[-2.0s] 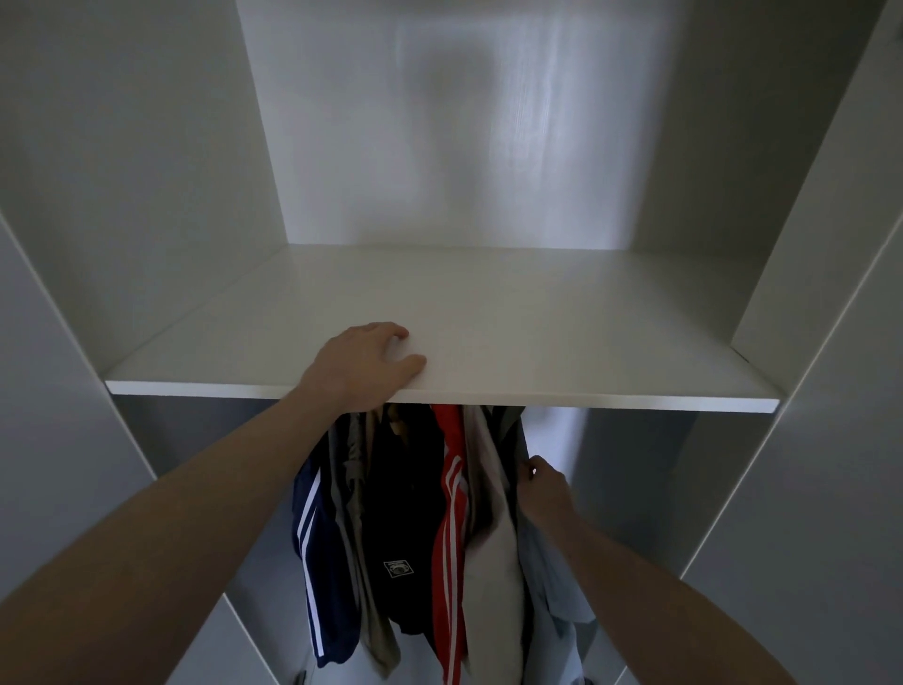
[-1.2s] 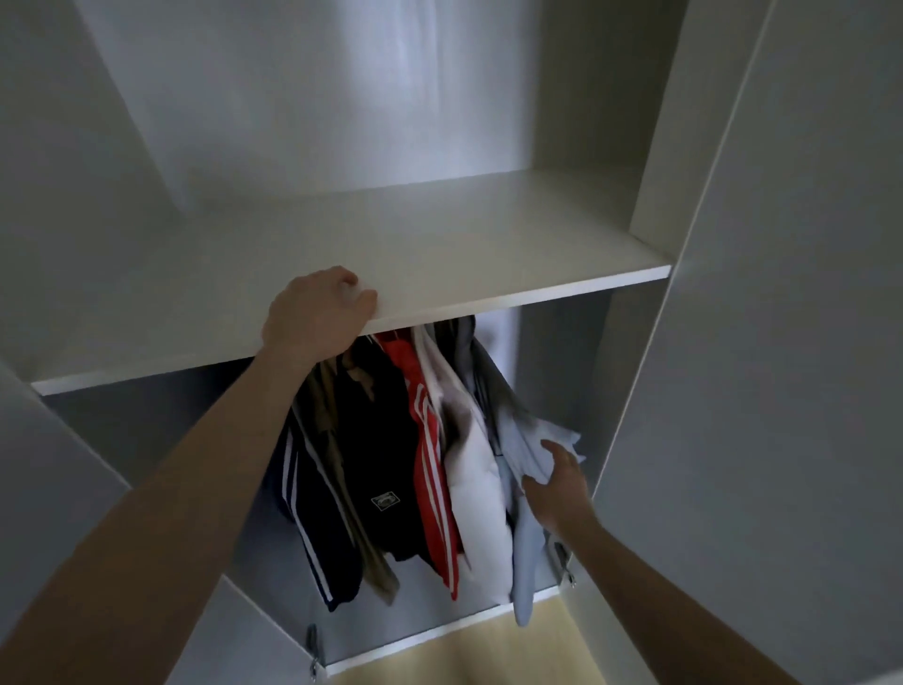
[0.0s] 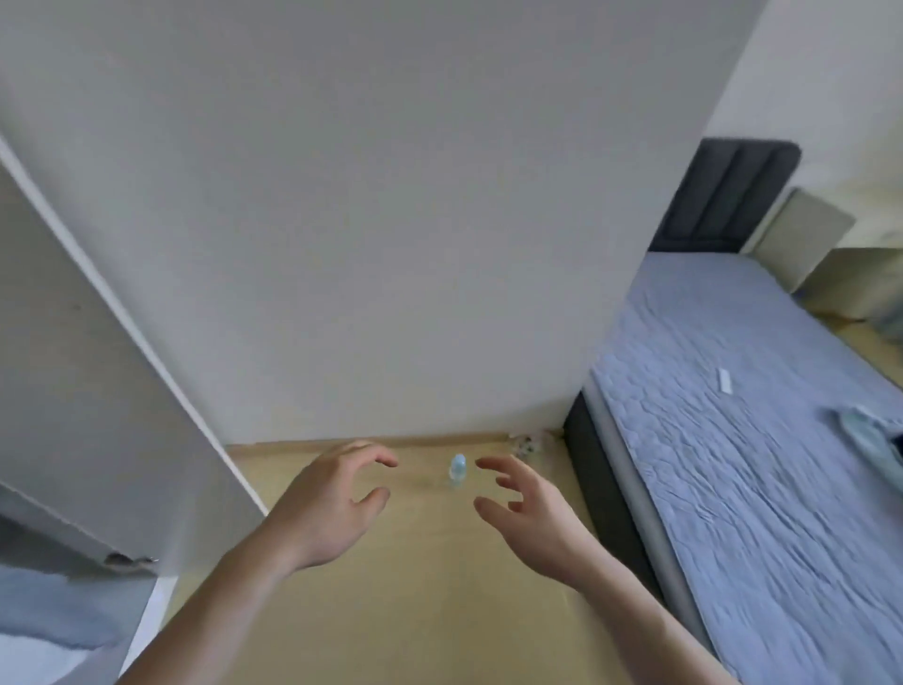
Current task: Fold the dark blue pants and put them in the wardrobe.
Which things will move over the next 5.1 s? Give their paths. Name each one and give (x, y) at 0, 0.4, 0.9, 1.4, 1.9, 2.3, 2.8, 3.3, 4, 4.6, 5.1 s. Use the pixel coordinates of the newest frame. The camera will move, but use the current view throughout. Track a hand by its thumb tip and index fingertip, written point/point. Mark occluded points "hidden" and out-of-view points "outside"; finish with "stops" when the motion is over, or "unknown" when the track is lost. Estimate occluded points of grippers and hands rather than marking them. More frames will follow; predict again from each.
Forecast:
left hand: (387, 489)/(399, 467) (665, 505)/(674, 488) (872, 488)/(889, 481) outside outside outside outside outside outside outside outside
right hand: (477, 497)/(474, 462) (774, 537)/(771, 501) outside outside outside outside outside outside outside outside outside

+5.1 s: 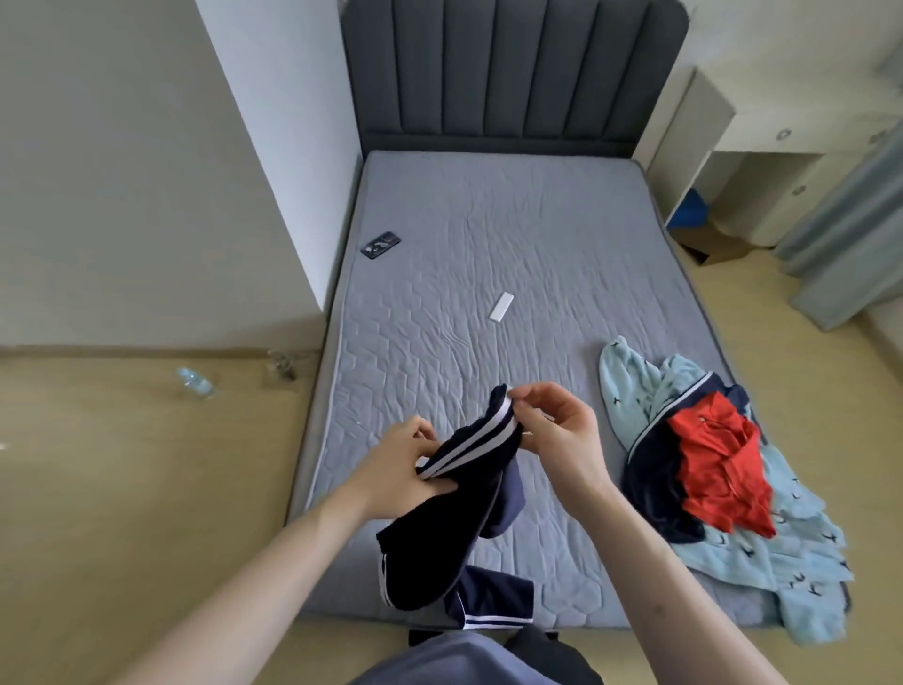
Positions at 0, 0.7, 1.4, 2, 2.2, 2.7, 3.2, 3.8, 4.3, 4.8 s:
dark blue pants with white side stripes: (454, 511) (453, 493) (474, 530) (486, 469) (509, 317) (538, 29) (477, 353) (471, 485) (475, 483) (477, 490)
left hand: (457, 480)/(447, 475) (466, 414)/(447, 397) (375, 467)/(380, 468) (407, 406)/(408, 423) (422, 210)/(430, 227) outside (437, 384)/(429, 375) (434, 590)/(428, 582) (434, 507)/(432, 493) (442, 466)/(428, 424)
right hand: (516, 407)/(509, 402) (409, 524)/(448, 485) (522, 509)/(505, 503) (569, 437)/(587, 440) (629, 227)/(609, 232) outside (560, 386)/(544, 379) (530, 587)/(525, 578) (513, 500)/(519, 488) (510, 410)/(536, 401)

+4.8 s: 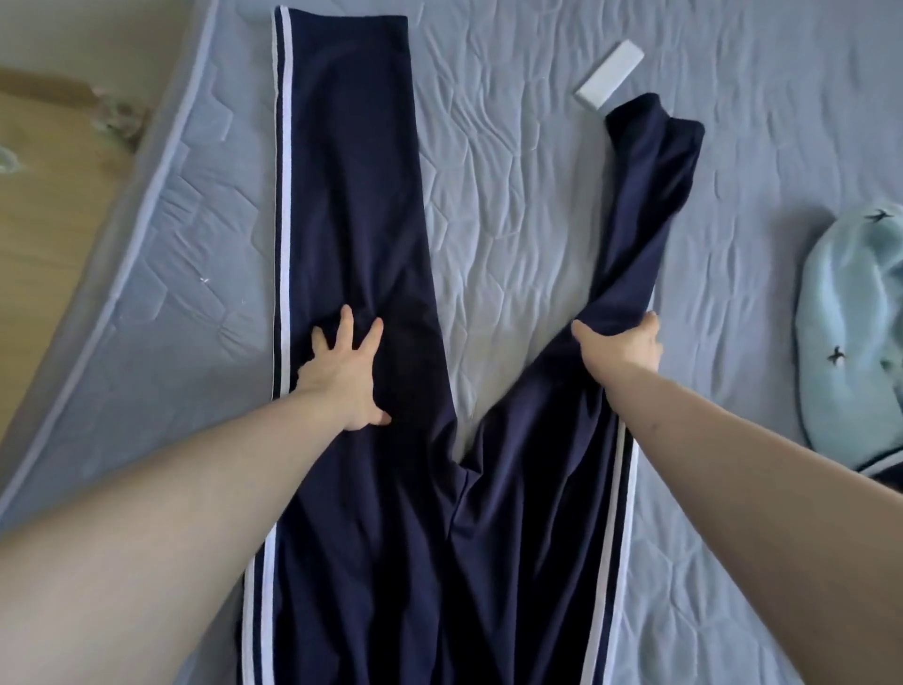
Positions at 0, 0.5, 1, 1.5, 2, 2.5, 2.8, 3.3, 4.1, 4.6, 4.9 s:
dark blue pants with white side stripes: (459, 487) (459, 477) (458, 479) (459, 479) (454, 486) (449, 482) (456, 489) (542, 470) (520, 418) (538, 360) (536, 355)
left hand: (390, 423)/(378, 317) (388, 416)/(381, 312) (390, 414)/(381, 311) (391, 413)/(384, 309) (389, 417)/(363, 333) outside outside/(298, 663) outside/(595, 659) (394, 360)/(363, 316) (472, 335)/(366, 267) (475, 337)/(368, 261)
right hand: (581, 326)/(646, 316) (501, 281)/(519, 249) (587, 163)/(608, 183) (566, 242)/(603, 215) (489, 492)/(531, 445) outside/(511, 663) outside outside (529, 414)/(539, 411) (607, 420)/(625, 395) (484, 256)/(514, 212)

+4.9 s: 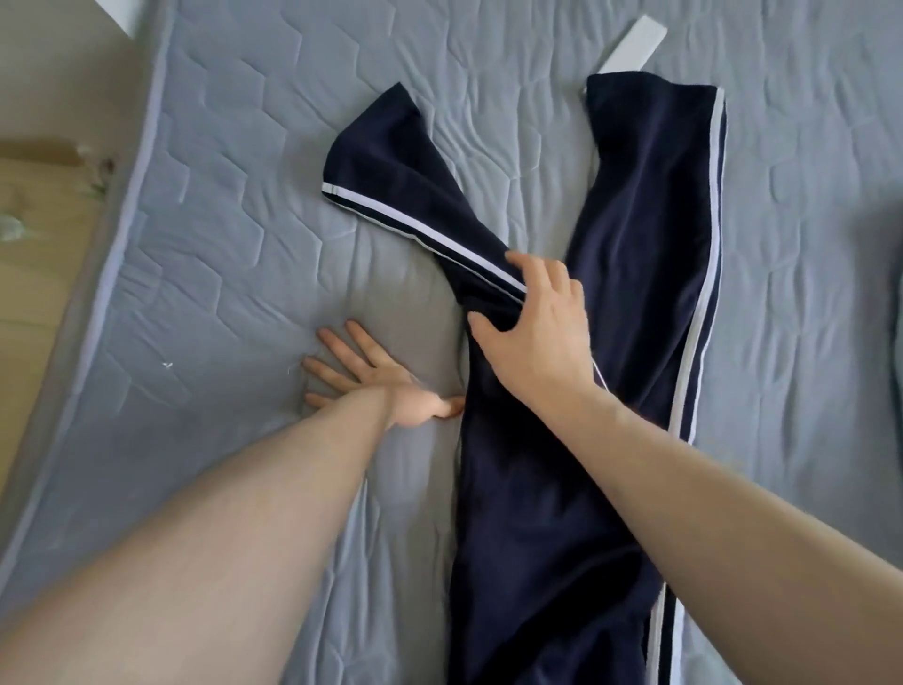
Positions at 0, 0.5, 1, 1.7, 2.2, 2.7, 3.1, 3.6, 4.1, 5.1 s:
dark blue pants with white side stripes: (550, 431) (551, 375) (582, 382) (576, 387) (573, 442) (572, 499) (577, 520) (564, 548) (627, 589) (600, 436)
left hand: (478, 403)/(348, 323) (482, 389)/(340, 322) (480, 394)/(336, 323) (481, 399)/(346, 319) (475, 410)/(351, 329) (467, 665)/(427, 575) outside outside outside (520, 604)/(503, 583)
right hand: (477, 316)/(510, 258) (519, 169)/(515, 206) (650, 204)/(710, 198) (632, 278)/(651, 289) (638, 489)/(673, 476) (658, 589)/(641, 600) outside outside outside (633, 617)/(646, 614)

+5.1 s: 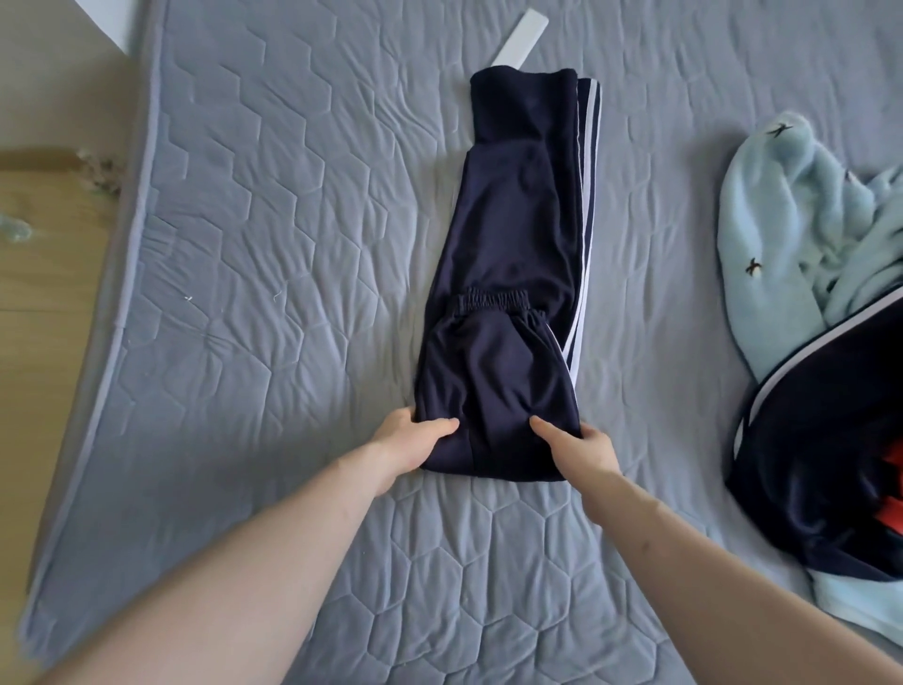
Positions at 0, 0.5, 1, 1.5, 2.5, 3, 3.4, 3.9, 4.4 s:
dark blue pants with white side stripes: (508, 311) (490, 447) (483, 533) (518, 414) (536, 408) (552, 425) (529, 439) (466, 517) hidden
left hand: (457, 418)/(448, 414) (414, 619)/(409, 612) (371, 678)/(361, 636) (459, 282)/(458, 337) (542, 526)/(534, 544) (538, 361)/(493, 294) (500, 408)/(489, 386) (358, 522)/(355, 492) unknown
right hand: (533, 418)/(545, 422) (528, 634)/(534, 622) outside (635, 368)/(621, 380) (580, 476)/(600, 469) (571, 471)/(624, 483) (559, 482)/(591, 466) (567, 495)/(580, 468) unknown

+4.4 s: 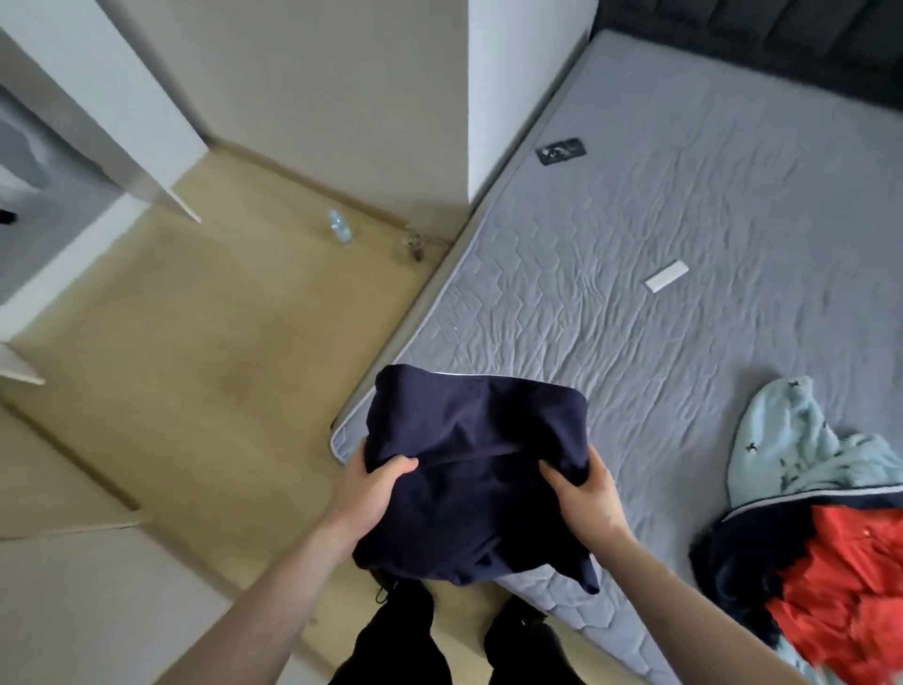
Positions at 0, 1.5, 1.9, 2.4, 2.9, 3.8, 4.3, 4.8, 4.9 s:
dark blue pants with white side stripes: (477, 473) outside outside outside outside outside outside outside outside
left hand: (414, 461)/(408, 439) outside outside outside outside outside outside outside outside
right hand: (542, 466)/(551, 450) outside outside outside outside outside outside outside outside

